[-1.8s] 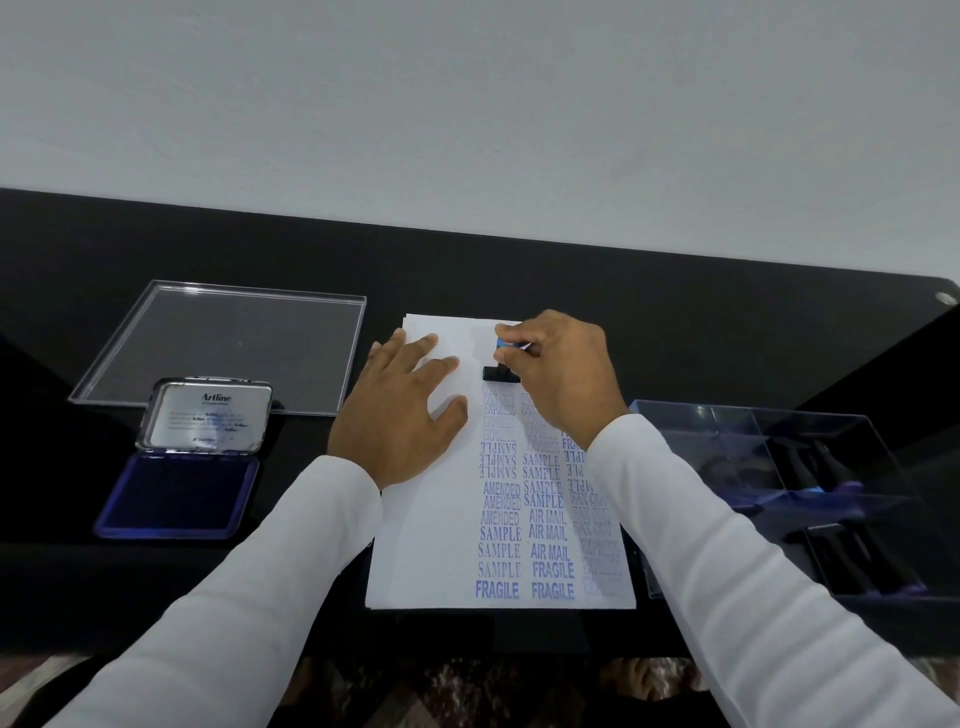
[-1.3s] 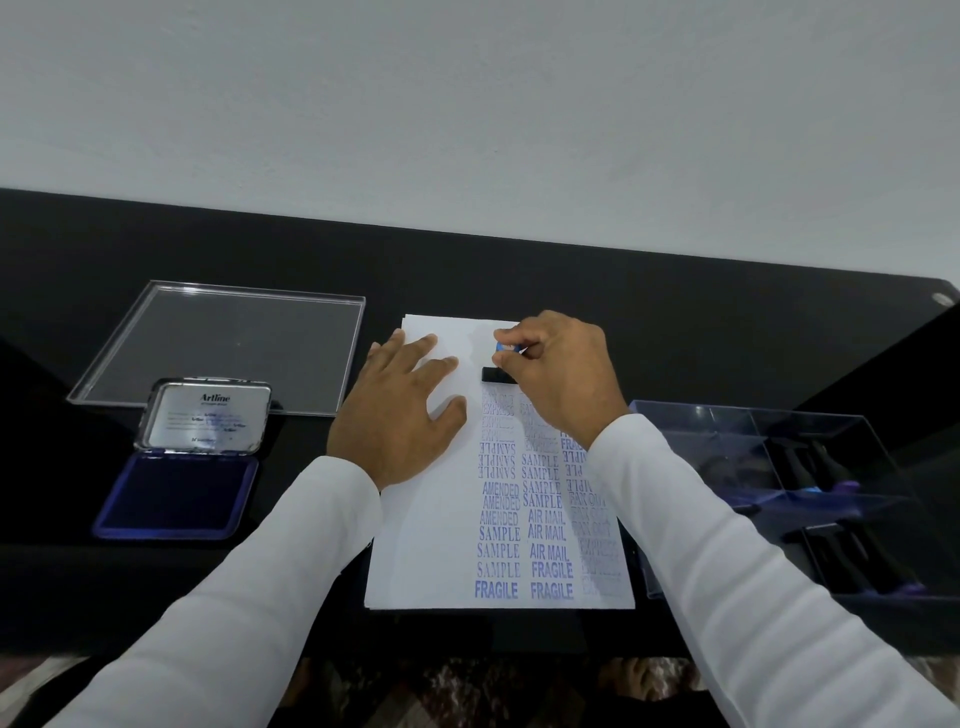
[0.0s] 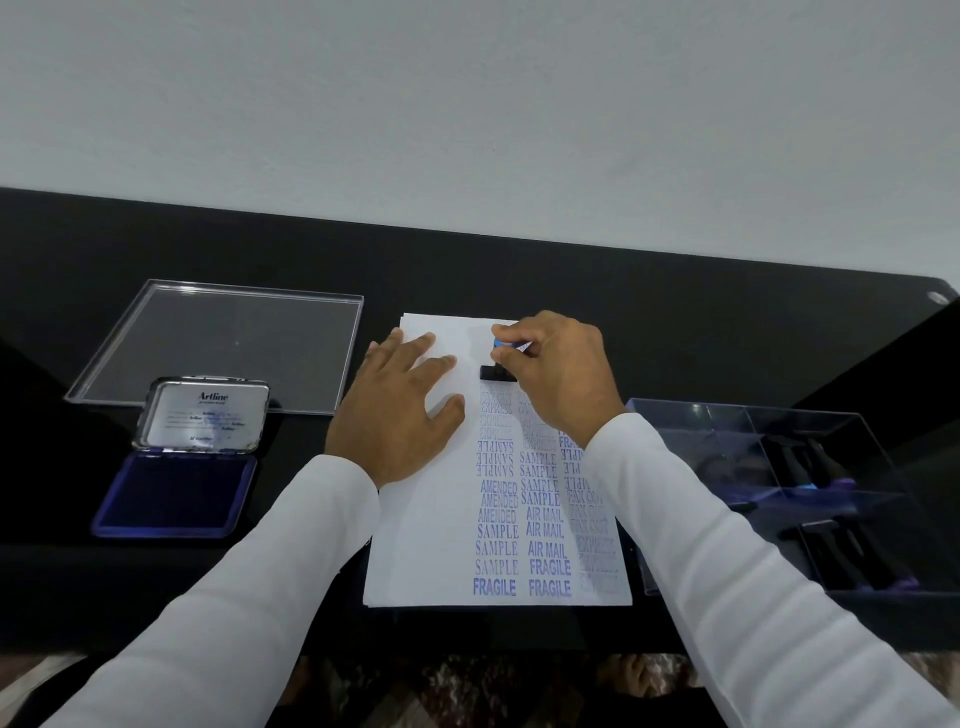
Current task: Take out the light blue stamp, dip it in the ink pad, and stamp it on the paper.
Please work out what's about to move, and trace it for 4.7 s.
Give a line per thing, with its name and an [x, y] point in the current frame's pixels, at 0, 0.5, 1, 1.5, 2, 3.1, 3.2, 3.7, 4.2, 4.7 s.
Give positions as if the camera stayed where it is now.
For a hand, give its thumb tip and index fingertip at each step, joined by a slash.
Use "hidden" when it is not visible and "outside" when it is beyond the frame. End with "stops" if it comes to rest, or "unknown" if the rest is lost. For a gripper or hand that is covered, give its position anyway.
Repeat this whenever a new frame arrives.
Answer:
light blue stamp: [501, 362] [501, 362] [501, 361] [500, 361] [501, 361] [498, 362] [501, 361] [531, 366] [534, 374] [632, 405]
left hand: [461, 393]/[450, 355] [462, 391]/[450, 352] [463, 393]/[450, 353] [462, 392]/[451, 355] [462, 392]/[449, 354] [463, 392]/[449, 352] [462, 390]/[450, 351] [463, 389]/[451, 350] [463, 393]/[452, 353] [536, 412]/[515, 359]
right hand: [499, 344]/[500, 325] [498, 344]/[500, 328] [499, 342]/[498, 333] [503, 341]/[501, 340] [500, 342]/[500, 340] [496, 340]/[497, 333] [501, 339]/[501, 327] [548, 339]/[545, 322] [551, 346]/[545, 336] [656, 373]/[647, 366]

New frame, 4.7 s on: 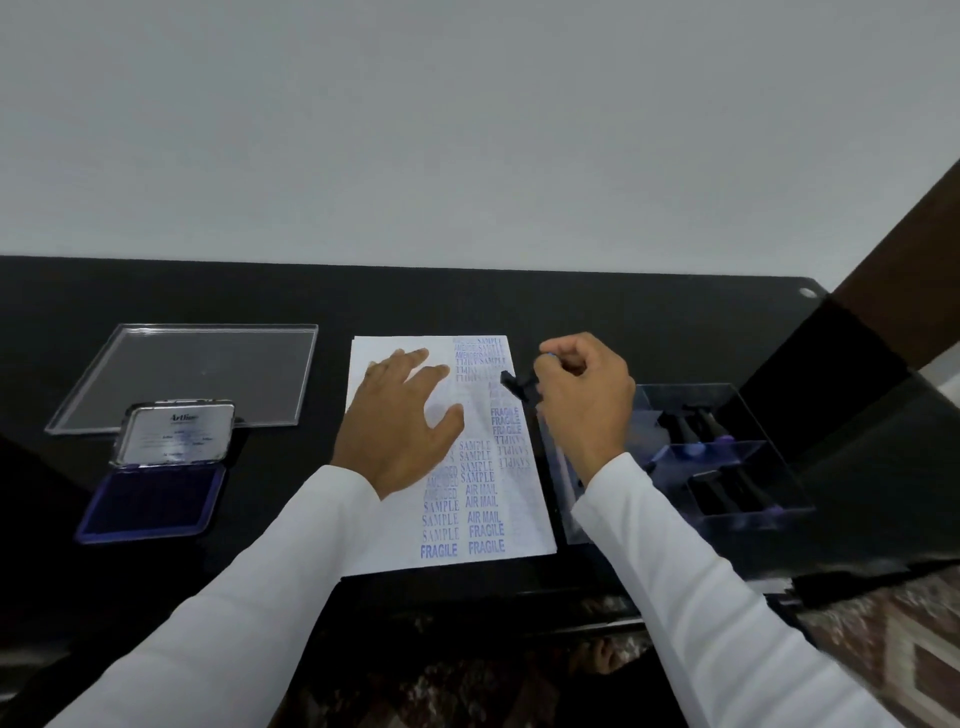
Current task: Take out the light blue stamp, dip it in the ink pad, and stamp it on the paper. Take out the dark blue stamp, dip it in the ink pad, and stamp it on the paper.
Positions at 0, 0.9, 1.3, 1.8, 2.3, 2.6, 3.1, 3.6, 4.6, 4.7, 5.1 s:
light blue stamp: [530, 381] [688, 416] [676, 418] [674, 422] [665, 427] stops
dark blue stamp: [645, 493] [645, 493] [645, 493] [645, 493] [645, 493] [635, 495] [617, 499] [615, 483] [564, 443] [527, 442] [345, 446]
left hand: [463, 401]/[445, 362] [644, 433]/[632, 389] [635, 431]/[627, 391] [630, 432]/[625, 393] [600, 434]/[589, 399] [568, 463]/[562, 415] [552, 505]/[544, 454] [554, 510]/[543, 463] [502, 477]/[483, 428] [473, 473]/[451, 424] [283, 488]/[257, 442]
right hand: [551, 358]/[542, 352] [706, 420]/[701, 403] [693, 424]/[685, 413] [695, 432]/[677, 439] [661, 430]/[655, 419] [635, 472]/[629, 471] [631, 490]/[629, 498] [616, 490]/[614, 475] [559, 442]/[558, 417] [522, 439]/[520, 414] [326, 447]/[323, 421]

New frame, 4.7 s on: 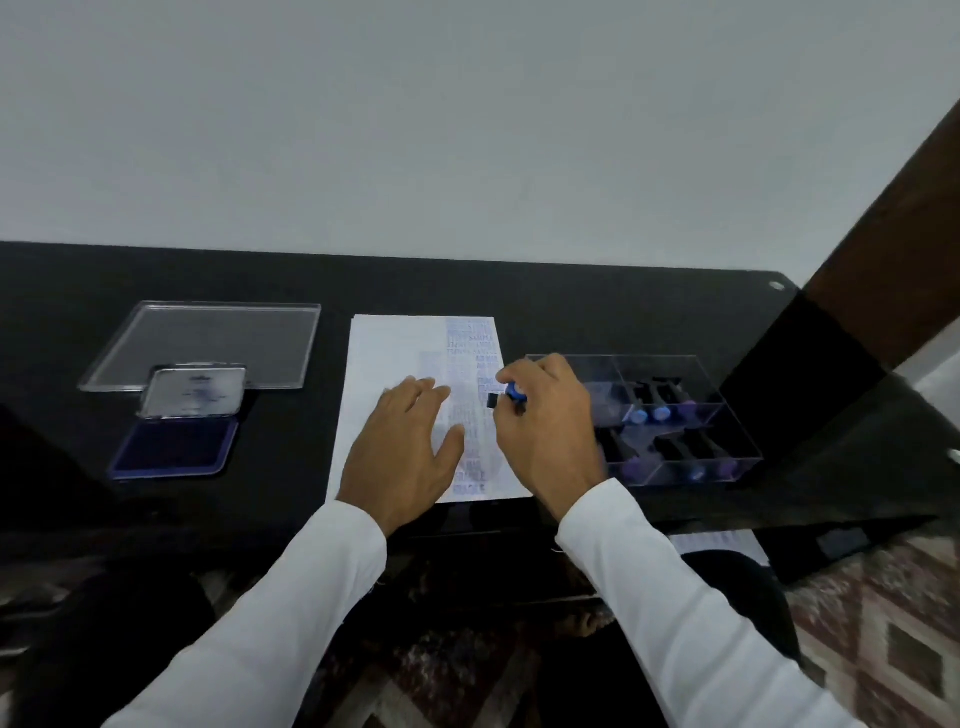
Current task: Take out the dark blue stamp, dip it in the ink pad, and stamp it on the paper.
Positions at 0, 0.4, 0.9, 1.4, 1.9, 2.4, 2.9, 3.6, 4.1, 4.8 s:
dark blue stamp: [510, 398] [352, 398] [212, 411] [187, 420] stops
left hand: [461, 422]/[443, 382] [294, 430]/[271, 392] [141, 462]/[112, 426] [135, 477]/[106, 441] stops
right hand: [504, 390]/[503, 370] [332, 393]/[330, 373] [185, 411]/[177, 388] [159, 416]/[154, 393] [149, 413]/[150, 391] [156, 407]/[155, 387] [164, 419]/[158, 402] [161, 409]/[157, 395] [154, 414]/[156, 394] [153, 416]/[153, 400]

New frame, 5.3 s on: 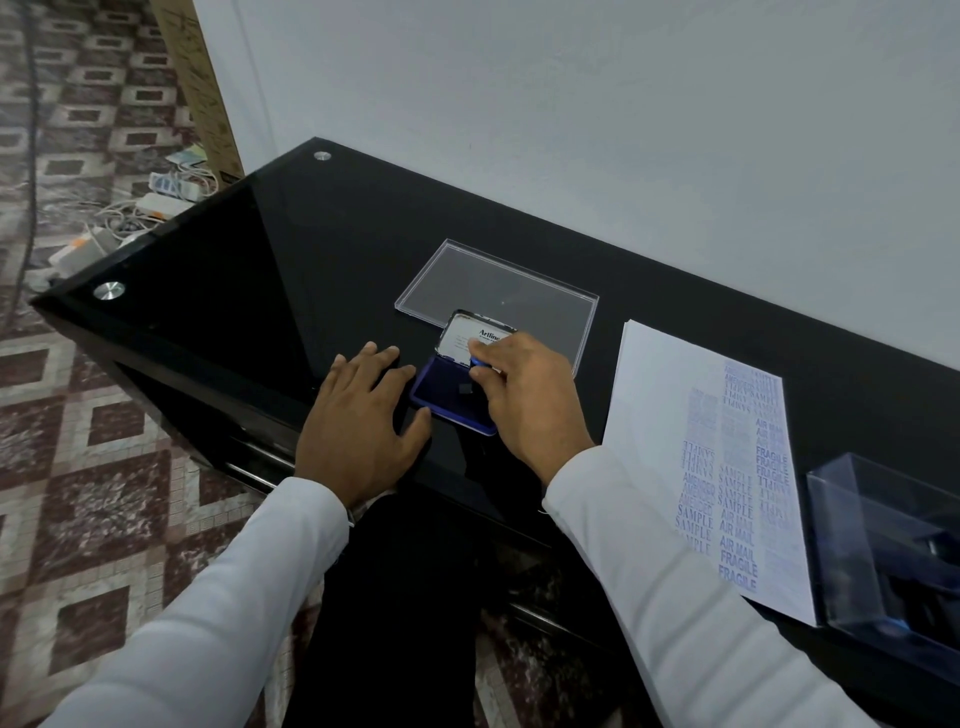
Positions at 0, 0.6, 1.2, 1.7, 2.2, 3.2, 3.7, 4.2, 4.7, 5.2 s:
dark blue stamp: [477, 374] [478, 375] [479, 378] [478, 379] [477, 375] [477, 376] [563, 379] [727, 404] [749, 369] [732, 370]
left hand: [426, 409]/[408, 369] [426, 409]/[409, 369] [426, 411]/[409, 369] [425, 409]/[408, 369] [426, 410]/[408, 369] [427, 408]/[410, 363] [513, 404]/[496, 354] [645, 414]/[637, 369] [685, 382]/[676, 347] [678, 386]/[672, 357]
right hand: [483, 364]/[479, 348] [483, 364]/[480, 353] [478, 371]/[476, 350] [476, 373]/[476, 349] [480, 365]/[479, 342] [478, 368]/[476, 343] [565, 371]/[566, 342] [731, 392]/[733, 371] [753, 359]/[754, 340] [734, 359]/[737, 341]

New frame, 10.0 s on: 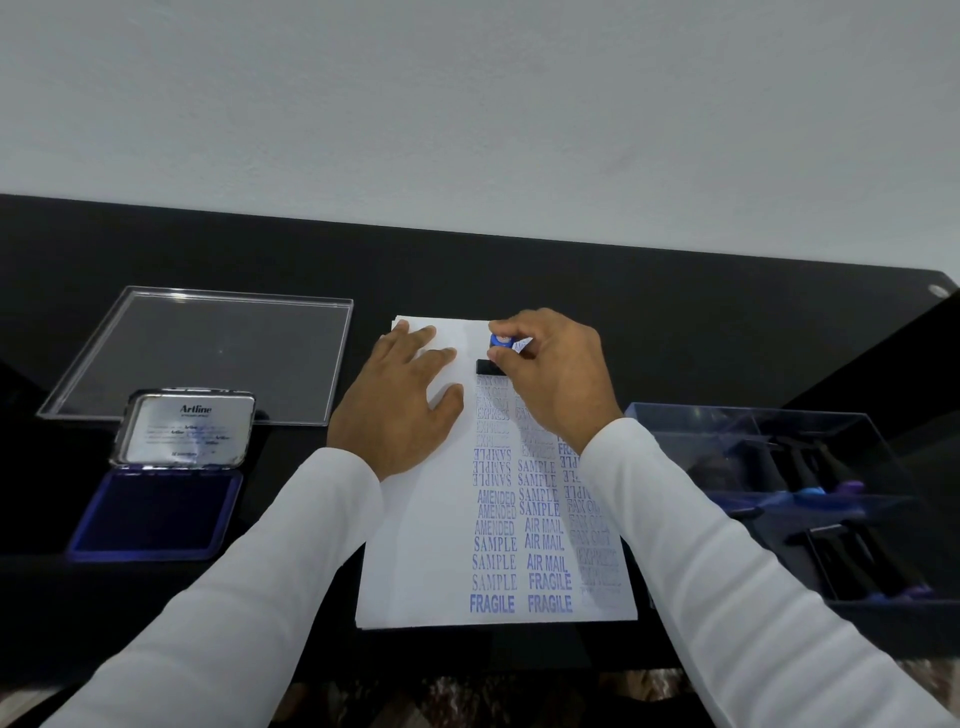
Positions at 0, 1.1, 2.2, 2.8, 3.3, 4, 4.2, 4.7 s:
dark blue stamp: [498, 354] [500, 349] [541, 349] [541, 349] [516, 357] [206, 449] [139, 476] [116, 498]
left hand: [460, 382]/[449, 346] [461, 382]/[449, 347] [461, 381]/[450, 345] [460, 381]/[450, 347] [443, 381]/[430, 336] [155, 524]/[126, 455] [97, 554]/[56, 479] [83, 570]/[74, 491]
right hand: [492, 345]/[496, 322] [498, 338]/[499, 318] [568, 319]/[563, 315] [570, 319]/[563, 318] [543, 326]/[537, 321] [228, 419]/[204, 396] [147, 455]/[128, 429] [97, 495]/[93, 457]

